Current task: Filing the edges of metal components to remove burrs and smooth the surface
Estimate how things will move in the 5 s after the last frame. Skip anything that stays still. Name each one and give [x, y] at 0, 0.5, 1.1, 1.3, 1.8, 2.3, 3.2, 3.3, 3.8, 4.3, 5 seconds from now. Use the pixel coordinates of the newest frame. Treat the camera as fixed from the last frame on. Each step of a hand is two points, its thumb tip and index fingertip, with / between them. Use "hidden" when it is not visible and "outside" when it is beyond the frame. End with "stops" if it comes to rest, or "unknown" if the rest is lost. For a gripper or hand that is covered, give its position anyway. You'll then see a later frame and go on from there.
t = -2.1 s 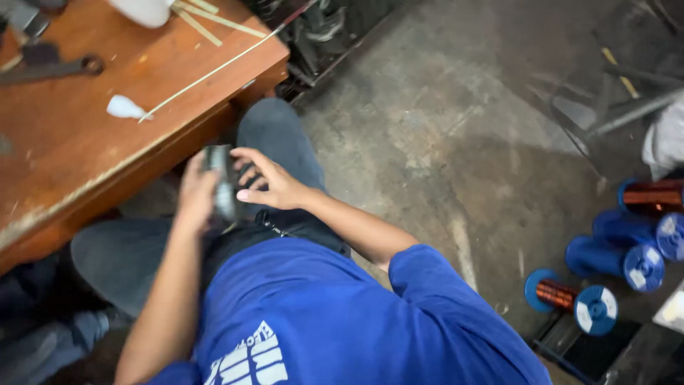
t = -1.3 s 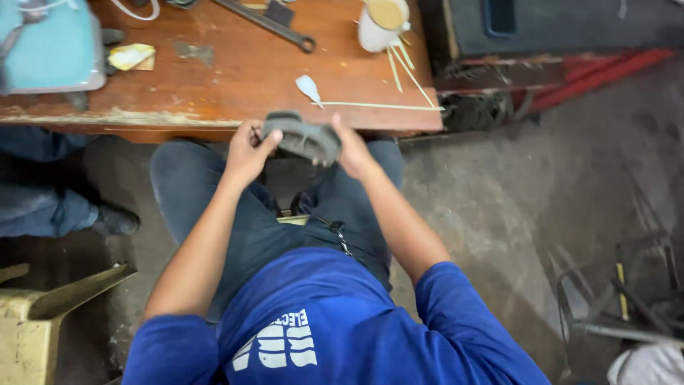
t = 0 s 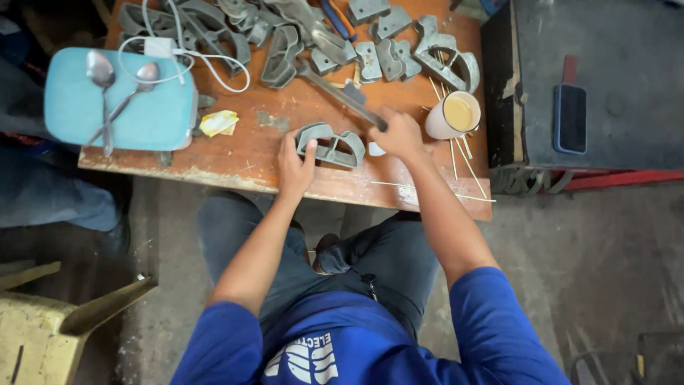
grey arched metal component: [330, 147] [329, 152] [330, 163] [330, 163] [326, 154] [283, 155] outside outside outside outside outside
steel combination wrench: [344, 98] [368, 131] [365, 137] [362, 139] [348, 128] [359, 167] hidden hidden hidden hidden hidden
left hand: [312, 141]/[302, 133] [325, 154]/[299, 144] [304, 174]/[299, 176] [286, 196]/[283, 199] [309, 168]/[294, 147] [256, 164]/[248, 160] outside outside outside outside outside
right hand: [371, 129]/[377, 120] [393, 164]/[396, 164] [384, 171]/[390, 163] [387, 173]/[395, 165] [365, 166]/[375, 144] [306, 142]/[306, 133] outside outside outside outside outside

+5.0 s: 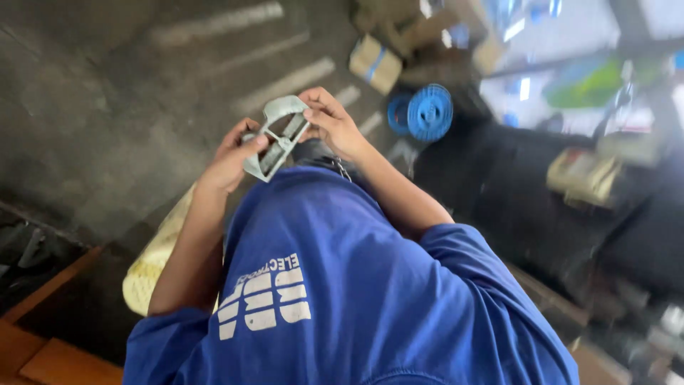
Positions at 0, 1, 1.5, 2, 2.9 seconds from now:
grey arched metal component: [278, 137] outside outside outside outside
left hand: [266, 142]/[260, 134] outside outside outside outside
right hand: [304, 112]/[297, 102] outside outside outside outside

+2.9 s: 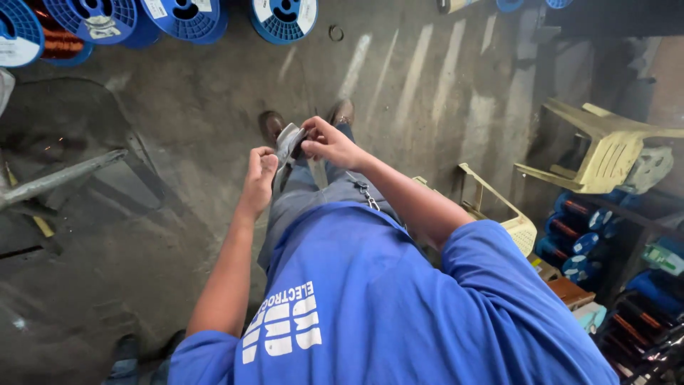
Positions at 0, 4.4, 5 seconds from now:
grey arched metal component: [286, 148] [324, 113] [327, 116]
left hand: [272, 156]/[271, 153] [324, 115]/[316, 108] [329, 122]/[323, 106]
right hand: [302, 144]/[301, 131] outside outside

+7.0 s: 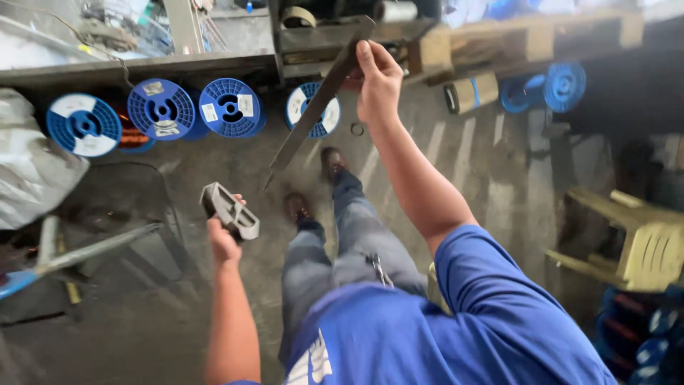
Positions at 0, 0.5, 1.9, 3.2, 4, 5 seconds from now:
grey arched metal component: [230, 212] [226, 312] [421, 321] outside outside outside
long flat metal file: [318, 102] [323, 179] outside outside outside outside
left hand: [219, 216]/[234, 196] [211, 299]/[251, 278] [421, 332]/[428, 318] outside outside outside
right hand: [362, 44]/[357, 48] [377, 121]/[375, 125] outside outside outside outside

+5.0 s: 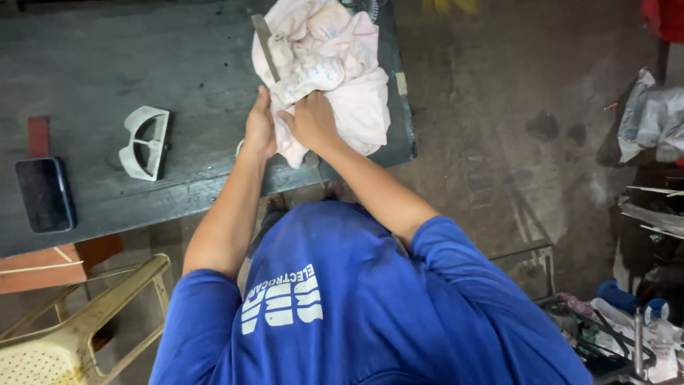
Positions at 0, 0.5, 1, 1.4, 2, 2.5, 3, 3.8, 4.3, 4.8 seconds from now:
long flat metal file: [270, 71] [338, 47] [396, 76] [376, 64] [316, 62] [341, 173] [314, 10] [321, 35] [332, 91] [340, 41]
pale pink cloth rag: [323, 80] [323, 82] [352, 81] [325, 98] [310, 96] [322, 90] [321, 96] [329, 122] [327, 101] [337, 128]
left hand: [266, 78]/[293, 80] [234, 80]/[292, 73] [328, 75]/[328, 70] [323, 111]/[329, 94] [309, 72]/[295, 39] [307, 28]/[299, 12] [316, 36]/[314, 32] [342, 86]/[331, 73] [301, 21]/[287, 8] [357, 87]/[338, 82]
right hand: [279, 114]/[298, 101] [318, 104]/[320, 86] [400, 81]/[392, 77] [368, 82]/[367, 78] [322, 105]/[319, 90] [331, 116]/[350, 134] [334, 120]/[347, 130] [352, 117]/[350, 125] [353, 156]/[351, 144] [361, 114]/[358, 123]

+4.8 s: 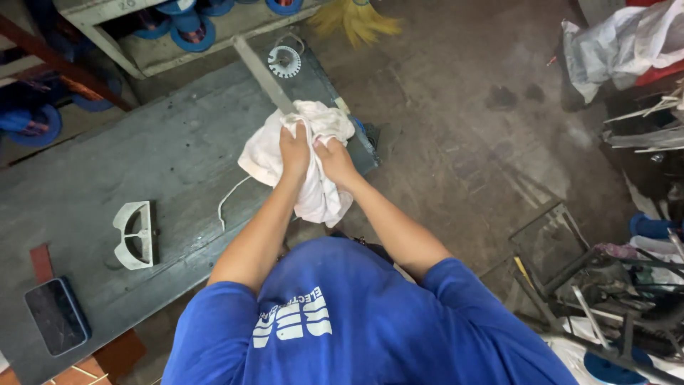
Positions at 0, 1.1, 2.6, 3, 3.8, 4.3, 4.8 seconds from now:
grey arched metal component: [134, 234] [134, 234] [141, 236] [135, 236] [181, 259] [172, 257] [162, 263]
long flat metal file: [273, 88] [312, 100] [232, 196] [194, 216] [194, 252] [174, 244] [181, 253]
pale pink cloth rag: [299, 160] [284, 146] stops
left hand: [302, 119]/[287, 122] [206, 93]/[197, 95] [170, 251]/[129, 262] [162, 252]/[114, 250] [195, 275]/[165, 264] [196, 265]/[161, 259] [186, 277]/[155, 264]
right hand: [312, 139]/[315, 149] [346, 175]/[346, 166] [282, 210]/[281, 203] [249, 231]/[235, 224] [236, 271]/[221, 259] [213, 275]/[198, 258] [209, 287]/[196, 266]

